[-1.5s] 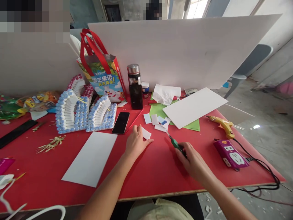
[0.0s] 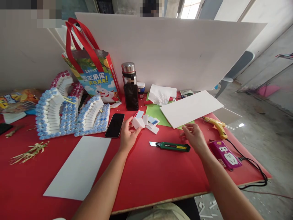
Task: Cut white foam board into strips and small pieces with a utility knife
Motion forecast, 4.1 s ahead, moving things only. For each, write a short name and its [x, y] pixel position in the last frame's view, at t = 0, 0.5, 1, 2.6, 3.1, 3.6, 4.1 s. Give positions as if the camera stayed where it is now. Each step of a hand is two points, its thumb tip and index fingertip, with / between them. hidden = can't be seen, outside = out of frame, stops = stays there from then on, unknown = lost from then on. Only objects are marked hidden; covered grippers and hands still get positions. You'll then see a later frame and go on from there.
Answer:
green utility knife: [171, 147] [171, 147] [171, 147] hidden hidden [230, 147] [207, 154]
small white foam piece: [138, 123] [137, 124] [136, 126] hidden [116, 145] [127, 139] [121, 138]
long white foam board: [192, 108] [192, 108] [191, 108] [191, 127] [166, 161] [170, 158] [158, 157]
right hand: [181, 127]/[184, 127] [184, 122]/[187, 123] [184, 117]/[187, 119] [192, 149]/[189, 149] unknown

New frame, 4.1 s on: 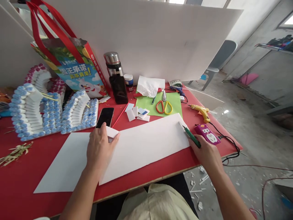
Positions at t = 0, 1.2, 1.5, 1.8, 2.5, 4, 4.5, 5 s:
green utility knife: [192, 137] [193, 138] [187, 132] [145, 127] [133, 122] [166, 97] [172, 92] [180, 100]
small white foam piece: [112, 132] [121, 148] [122, 146] [121, 142] [121, 140] hidden hidden hidden
long white foam board: [146, 144] [155, 143] [153, 142] [158, 140] [158, 138] [154, 135] [154, 135] [155, 130]
left hand: [119, 135]/[106, 123] [126, 152]/[121, 137] [127, 152]/[122, 135] [129, 149]/[121, 135] [116, 138]/[122, 134] [132, 163]/[130, 131] [130, 164]/[129, 131] [134, 161]/[129, 130]
right hand: [191, 140]/[193, 137] [191, 144]/[195, 144] [185, 139]/[188, 138] [147, 133]/[146, 131] [133, 129]/[135, 130] [166, 106]/[169, 106] [170, 99]/[175, 99] [178, 110]/[184, 109]

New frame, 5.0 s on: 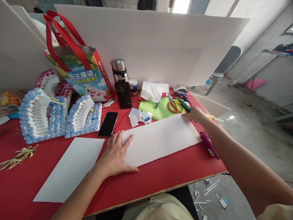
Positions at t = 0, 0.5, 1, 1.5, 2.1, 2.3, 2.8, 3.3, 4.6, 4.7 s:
green utility knife: [185, 106] [184, 107] [176, 102] [180, 109] [183, 117] [187, 103] [190, 78] hidden [192, 114] [189, 117]
long white foam board: [159, 138] [159, 141] [163, 144] stops
red and yellow scissors: [174, 105] [174, 105] [173, 105] [175, 114] [173, 138] stops
green paper sheets: [161, 109] [161, 109] [161, 109] [161, 109] [161, 109] [161, 109] [173, 100] hidden [151, 118] [147, 120]
left hand: [136, 169]/[132, 136] [137, 173]/[133, 138] [134, 178]/[132, 141] [134, 174]/[133, 139] [131, 176]/[132, 140] [131, 176]/[132, 141] [135, 171]/[133, 138] [136, 164]/[133, 134] [148, 122]/[147, 117] [144, 124]/[141, 118]
right hand: [182, 117]/[188, 116] [183, 117]/[188, 117] [174, 110]/[178, 109] [178, 122]/[183, 120] [179, 126]/[186, 126] [180, 110]/[187, 110] [189, 92]/[191, 90] unknown

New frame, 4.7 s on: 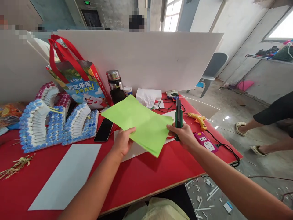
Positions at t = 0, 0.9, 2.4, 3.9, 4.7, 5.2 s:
green utility knife: [179, 118] hidden [188, 83] [144, 47] [148, 71] [136, 76]
green paper sheets: [140, 123] [153, 152] [155, 95] [141, 78] [144, 74] [135, 81]
left hand: [137, 127]/[136, 122] [125, 151]/[127, 154] [124, 131]/[127, 127] [137, 86]/[134, 85] [131, 118]/[132, 118] [128, 126]/[130, 126]

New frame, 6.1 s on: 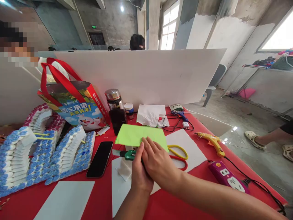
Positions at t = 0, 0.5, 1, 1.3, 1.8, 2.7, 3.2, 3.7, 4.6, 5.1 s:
green utility knife: [131, 155] [129, 168] [126, 176] [125, 174] [124, 172] [165, 184] [169, 157] [170, 158] [184, 152] [181, 130]
long white foam board: [163, 164] [163, 164] [163, 164] [163, 164] [163, 164] [163, 164] [163, 164] [162, 166] [163, 172] [163, 172]
red and yellow scissors: [176, 156] [176, 156] [176, 156] [176, 156] [176, 156] [176, 156] [176, 156] [167, 151] [184, 156] [180, 136]
green paper sheets: [141, 137] [145, 152] [145, 96] [136, 97] [129, 101] [135, 103] stops
left hand: [146, 144]/[148, 141] [139, 155]/[134, 148] [134, 162]/[141, 162] [134, 164]/[140, 162] [136, 167]/[143, 164] [163, 202]/[157, 176] [139, 183]/[134, 165] [131, 175]/[132, 161] [127, 175]/[126, 159] [127, 177]/[126, 161]
right hand: [144, 159]/[138, 149] [153, 150]/[147, 133] [153, 93]/[151, 93] [144, 95]/[142, 95] [135, 101]/[130, 96] [173, 197]/[167, 183] [178, 162]/[175, 158] [175, 161]/[176, 158] [189, 162]/[191, 162] [182, 138]/[185, 137]

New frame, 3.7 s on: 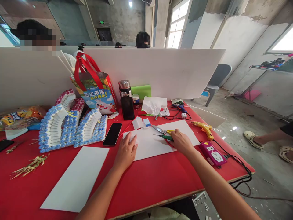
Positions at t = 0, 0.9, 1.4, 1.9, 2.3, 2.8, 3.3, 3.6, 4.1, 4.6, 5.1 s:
green utility knife: [168, 137] [179, 132] [179, 116] [163, 108] [166, 130] [153, 140] [153, 141] stops
small white foam piece: [133, 140] [131, 142] [131, 142] [132, 143] [132, 144] [132, 145] [131, 149] [134, 140] [131, 137] stops
red and yellow scissors: [165, 131] [179, 134] [177, 121] [162, 111] [164, 111] stops
left hand: [136, 144]/[137, 136] [133, 145]/[132, 135] [133, 146]/[132, 136] [133, 146]/[133, 136] [135, 149]/[133, 136] [138, 153]/[132, 136] [129, 154]/[133, 144] [131, 142]/[131, 141] [129, 139]/[130, 131] [128, 138]/[130, 134] [123, 138]/[130, 135]
right hand: [171, 139]/[172, 138] [182, 139]/[184, 140] [179, 123]/[182, 123] [163, 112]/[166, 112] [162, 133]/[163, 132] [154, 144]/[158, 138] [154, 145]/[158, 140] [154, 144]/[158, 142] [156, 145]/[157, 139] stops

